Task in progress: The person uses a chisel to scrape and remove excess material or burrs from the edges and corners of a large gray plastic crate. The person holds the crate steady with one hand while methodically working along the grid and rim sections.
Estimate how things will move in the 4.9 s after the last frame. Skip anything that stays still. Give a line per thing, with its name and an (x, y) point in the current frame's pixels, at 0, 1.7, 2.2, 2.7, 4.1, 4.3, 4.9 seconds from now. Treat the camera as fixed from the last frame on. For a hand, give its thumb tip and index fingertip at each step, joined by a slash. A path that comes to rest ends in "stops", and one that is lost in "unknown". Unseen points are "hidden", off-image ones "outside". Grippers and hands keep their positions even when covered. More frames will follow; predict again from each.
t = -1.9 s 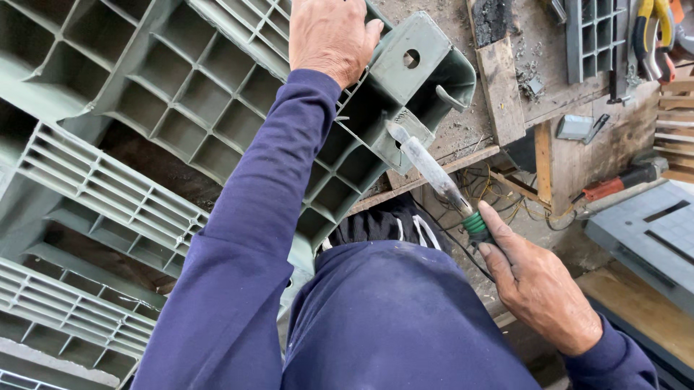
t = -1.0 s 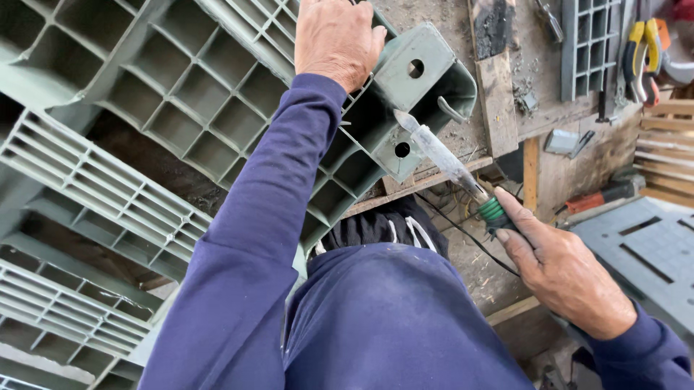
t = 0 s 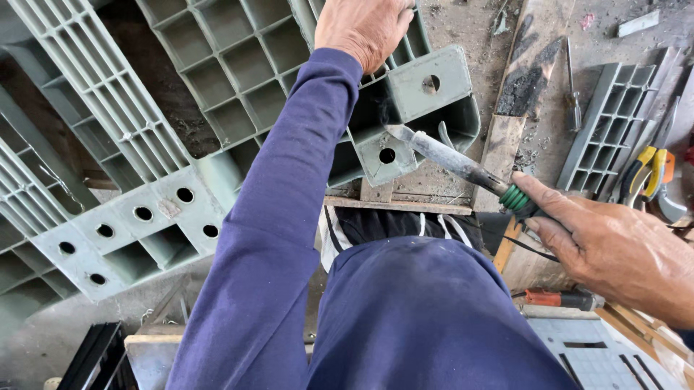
green-handled soldering iron with chisel tip: (484, 179) (430, 222) (411, 231) (417, 223) (444, 213) (440, 218) (438, 219)
right hand: (534, 229)/(524, 174) (444, 283)/(460, 232) (415, 290)/(438, 245) (424, 281)/(445, 236) (463, 271)/(475, 211) (458, 279)/(471, 221) (460, 278)/(468, 221)

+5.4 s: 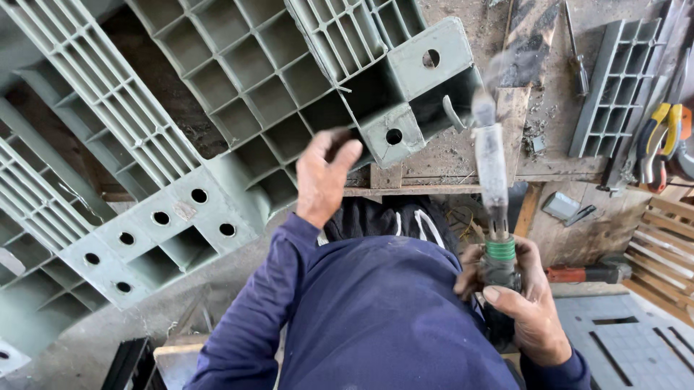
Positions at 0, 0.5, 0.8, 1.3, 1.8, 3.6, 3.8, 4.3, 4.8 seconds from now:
green-handled soldering iron with chisel tip: (497, 214) (424, 241) (404, 246) (398, 246) (389, 247) (433, 246) (417, 246) (397, 247) (383, 244)
left hand: (356, 141)/(349, 127) (373, 153)/(360, 137) (365, 157)/(357, 150) (376, 147)/(381, 140) (362, 151)/(376, 137) outside outside outside outside
right hand: (488, 292)/(495, 251) (423, 293)/(443, 261) (403, 295)/(425, 264) (391, 296)/(416, 265) (378, 295)/(405, 267) (441, 292)/(455, 260) (421, 293)/(436, 262) (390, 298)/(413, 269) (371, 286)/(401, 260)

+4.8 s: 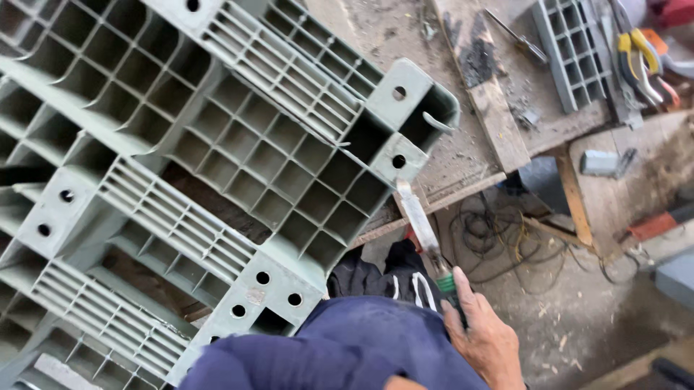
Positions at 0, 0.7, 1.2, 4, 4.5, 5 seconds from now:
green-handled soldering iron with chisel tip: (436, 260) (426, 264) (422, 267) (475, 255) (470, 255) (485, 273)
left hand: outside (383, 92)/(377, 70) (395, 89)/(356, 100) unknown
right hand: (445, 306)/(460, 267) (428, 314)/(447, 274) (423, 317)/(442, 279) (505, 300)/(503, 260) (504, 299)/(499, 257) (510, 319)/(513, 282)

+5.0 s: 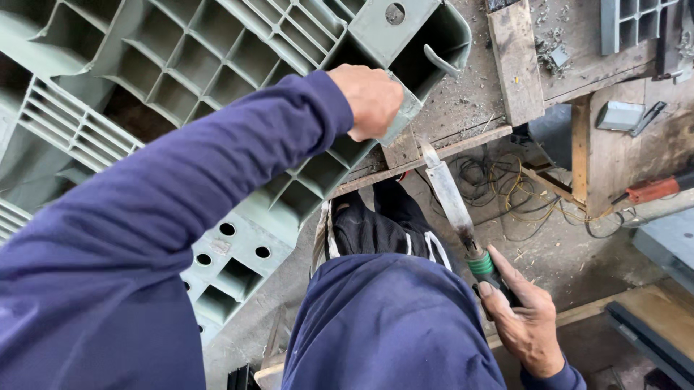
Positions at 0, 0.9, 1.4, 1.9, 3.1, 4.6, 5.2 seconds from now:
green-handled soldering iron with chisel tip: (467, 237) (440, 227) (455, 210) (471, 190) (486, 176) (464, 201) (469, 214)
left hand: (366, 125)/(364, 120) (359, 111)/(353, 97) (359, 132)/(316, 106) (359, 124)/(336, 102) (397, 137)/(335, 91) (396, 133)/(336, 92) (396, 136)/(341, 96)
right hand: (484, 286)/(495, 250) (459, 273)/(466, 236) (483, 257)/(484, 214) (507, 232)/(500, 187) (527, 214)/(515, 173) (488, 247)/(489, 204) (491, 262)/(497, 223)

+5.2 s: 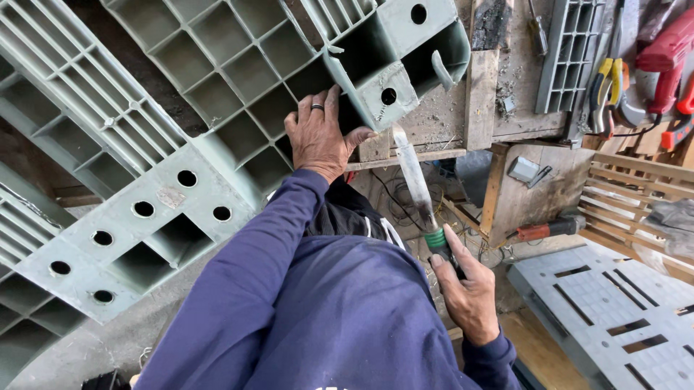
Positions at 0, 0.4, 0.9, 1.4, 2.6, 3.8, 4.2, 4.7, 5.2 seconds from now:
green-handled soldering iron with chisel tip: (426, 214) (419, 214) (424, 203) (463, 166) (472, 22) (470, 18) (471, 8) (476, 38) (460, 41)
left hand: (382, 129)/(334, 79) (381, 129)/(334, 80) (379, 134)/(331, 81) (380, 131)/(332, 80) (399, 119)/(318, 68) (416, 112)/(326, 68) (416, 112)/(323, 68) (409, 112)/(316, 67) (404, 109)/(312, 67)
right hand: (438, 258)/(447, 226) (431, 260)/(442, 225) (444, 256)/(439, 236) (501, 205)/(494, 164) outside outside outside (540, 18)/(494, 3) (528, 19)/(470, 6)

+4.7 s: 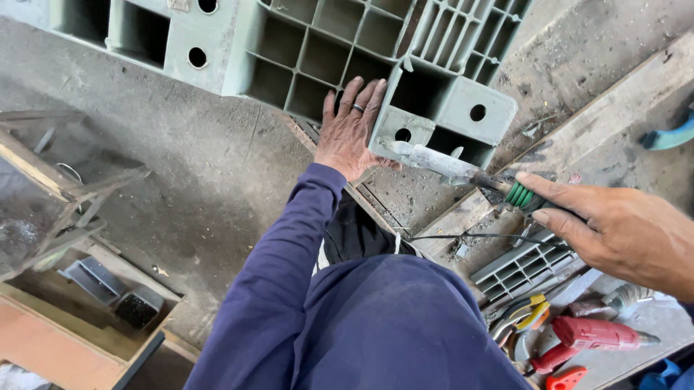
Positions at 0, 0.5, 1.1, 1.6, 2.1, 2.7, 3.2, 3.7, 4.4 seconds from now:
green-handled soldering iron with chisel tip: (490, 183) (480, 172) (484, 162) (492, 152) (494, 154) (475, 188) (471, 184) (453, 209) (372, 152)
left hand: (401, 181)/(383, 79) (400, 176)/(381, 76) (398, 180)/(381, 82) (401, 182)/(383, 81) (402, 180)/(384, 79) (403, 177)/(385, 78) (404, 177)/(386, 74) (392, 162)/(377, 78) (369, 198)/(360, 187)
right hand: (535, 216)/(522, 176) (530, 207)/(508, 160) (542, 193)/(517, 150) (555, 188)/(528, 139) (559, 197)/(533, 147) (521, 236)/(509, 189) (516, 224)/(502, 179) (479, 269)/(488, 221) (372, 243)/(388, 198)

